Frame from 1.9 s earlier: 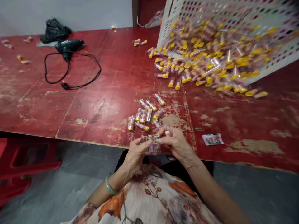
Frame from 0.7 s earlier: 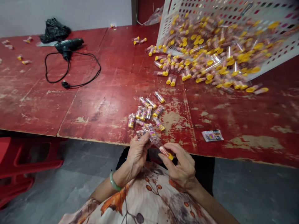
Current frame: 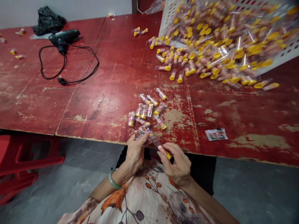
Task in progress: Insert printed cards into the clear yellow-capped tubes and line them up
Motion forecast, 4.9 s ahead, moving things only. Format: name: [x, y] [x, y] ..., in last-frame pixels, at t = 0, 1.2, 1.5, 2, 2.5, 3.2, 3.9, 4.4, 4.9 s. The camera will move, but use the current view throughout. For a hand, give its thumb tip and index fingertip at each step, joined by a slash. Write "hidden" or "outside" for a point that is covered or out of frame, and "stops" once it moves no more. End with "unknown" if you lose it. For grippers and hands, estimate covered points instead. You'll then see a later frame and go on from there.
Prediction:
clear yellow-capped tube: [162, 149] [169, 150] [167, 154] [164, 152] [161, 150] [165, 151] [165, 150] [161, 150] [164, 142]
printed label sleeve: [149, 133] [147, 134] [150, 136] [149, 137] [150, 134] [150, 136] [150, 135] [154, 135] [164, 139]
printed label sleeve: [139, 133] [140, 134] [142, 135] [142, 137] [143, 135] [143, 136] [144, 137] [148, 139] [155, 142]
left hand: [177, 135]/[174, 133] [177, 134]/[175, 133] [179, 134]/[177, 135] [181, 137]/[179, 138] [181, 138]/[180, 139] [181, 138]/[180, 141] [184, 140]/[182, 142] [187, 145]/[187, 141] [195, 152]/[196, 150]
right hand: [190, 154]/[191, 147] [198, 155]/[199, 151] [194, 159]/[197, 154] [192, 157]/[195, 152] [187, 154]/[190, 151] [193, 155]/[197, 153] [192, 158]/[197, 156] [191, 160]/[191, 150] [194, 152]/[198, 139]

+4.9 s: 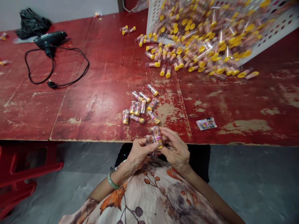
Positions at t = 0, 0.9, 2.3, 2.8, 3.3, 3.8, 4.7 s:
clear yellow-capped tube: [158, 138] [159, 139] [149, 120] stops
printed label sleeve: [157, 135] [158, 136] [150, 121] stops
printed label sleeve: [149, 140] [151, 137] [132, 134] [131, 137] [128, 136] [126, 135] [125, 132]
left hand: [188, 145]/[189, 143] [186, 142]/[188, 144] [159, 129]/[162, 129] [156, 129]/[159, 131] [153, 129]/[156, 130] [152, 129]/[155, 130] [154, 128]/[155, 128]
right hand: [188, 145]/[191, 133] [186, 149]/[188, 129] [184, 108]/[182, 97] [165, 102]/[164, 106] [170, 111]/[170, 113] [169, 124]/[170, 124] [170, 125]/[170, 125]

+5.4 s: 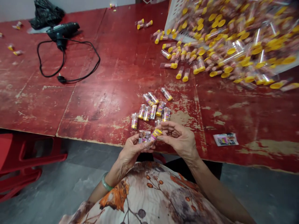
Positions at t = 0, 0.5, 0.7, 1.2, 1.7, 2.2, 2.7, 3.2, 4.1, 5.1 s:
clear yellow-capped tube: [186, 75] [186, 75] [186, 75] [186, 75] [186, 75] [186, 75] [186, 75] [182, 76] [180, 155] [181, 198]
labeled yellow-capped tube: [154, 135] [153, 139] [152, 138] [151, 140] [146, 125] stops
labeled yellow-capped tube: [166, 94] [166, 94] [166, 94] [166, 94] [166, 94] [163, 89] [144, 89] [144, 92] stops
printed label sleeve: [144, 136] [144, 136] [141, 135] [138, 135] [131, 128] [134, 127] [138, 126] [141, 126] [161, 136] [155, 132]
left hand: [179, 143]/[179, 138] [178, 142]/[178, 138] [173, 138]/[175, 137] [173, 137]/[172, 134] [164, 133]/[164, 131] [164, 134]/[166, 127] [166, 132]/[170, 122] [170, 126]/[172, 123] [193, 135]/[192, 133] [183, 130]/[183, 131]
right hand: [186, 138]/[189, 126] [188, 138]/[187, 136] [189, 138]/[190, 138] [184, 146]/[184, 140] [185, 123]/[187, 123] [187, 93]/[189, 90] [170, 93]/[173, 94] [213, 74]/[214, 72] [200, 141]/[197, 140] [205, 201]/[200, 184]

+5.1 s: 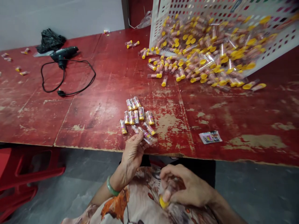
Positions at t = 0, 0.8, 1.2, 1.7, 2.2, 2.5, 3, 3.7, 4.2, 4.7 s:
clear yellow-capped tube: [168, 194] [167, 146] [164, 143] [158, 150] [156, 152] [155, 149] [149, 143] [146, 150] [144, 149] [131, 142]
printed label sleeve: [146, 136] [155, 135] [156, 131] [146, 138] [149, 141] [153, 145] [147, 142] [145, 148] [143, 147] [129, 139]
left hand: [170, 132]/[171, 134] [177, 135]/[177, 136] [184, 140]/[181, 135] [180, 140]/[179, 138] [186, 149]/[186, 141] [189, 157]/[189, 149] [183, 151]/[184, 145] [177, 152]/[182, 152] [178, 151]/[181, 147] [164, 142]/[166, 146]
right hand: [194, 199]/[190, 184] [192, 154]/[194, 146] [187, 156]/[191, 150] [186, 154]/[187, 151] [186, 159]/[189, 150] [186, 153]/[189, 148] [181, 150]/[181, 145] [184, 140]/[178, 134] [182, 153]/[177, 137] [176, 147]/[177, 128]

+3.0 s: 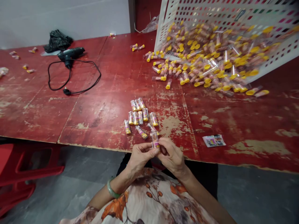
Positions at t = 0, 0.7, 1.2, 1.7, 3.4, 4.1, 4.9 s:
clear yellow-capped tube: [156, 141] [153, 148] [151, 146] [138, 139] [135, 108] stops
labeled yellow-capped tube: [154, 119] [154, 119] [154, 119] [154, 119] hidden [154, 101] [154, 101]
printed label sleeve: [155, 139] [154, 145] [151, 144] [137, 137] [135, 107] stops
stack of printed labels: [214, 141] [214, 141] [214, 141] [214, 141] [214, 141] [214, 127] [199, 137]
left hand: [188, 151]/[189, 145] [182, 151]/[187, 152] [182, 151]/[186, 147] [169, 142]/[170, 146] [146, 120]/[140, 116] [251, 151]/[240, 143] [231, 144]/[234, 144]
right hand: [185, 150]/[186, 145] [188, 140]/[183, 134] [186, 153]/[182, 137] [180, 147]/[182, 129] unknown

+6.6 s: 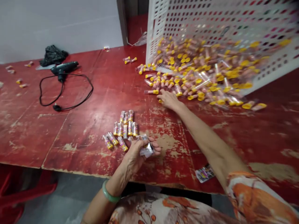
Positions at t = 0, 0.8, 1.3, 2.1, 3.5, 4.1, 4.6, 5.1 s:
clear yellow-capped tube: [161, 99] [170, 159] [194, 193] [177, 189] [157, 155] [155, 135] [147, 137] [140, 138]
stack of printed labels: [205, 173] [205, 173] [205, 173] [205, 173] [205, 173] [205, 173] [180, 155] [172, 152]
small bunch of printed labels: [146, 147] [147, 155] [149, 160] [153, 166] [148, 160] [150, 136] [138, 131] [127, 145]
left hand: [179, 141]/[181, 141] [192, 154]/[186, 150] [193, 158]/[186, 152] [197, 163]/[191, 161] [192, 164]/[188, 164] [183, 149]/[177, 146] [169, 140]/[168, 138] [155, 144]/[158, 143]
right hand: [191, 101]/[187, 100] [193, 160]/[197, 158] [229, 183]/[223, 170] [205, 184]/[222, 187] [199, 175]/[195, 175] [184, 159]/[182, 160] [222, 171]/[221, 165] [225, 112]/[225, 114]

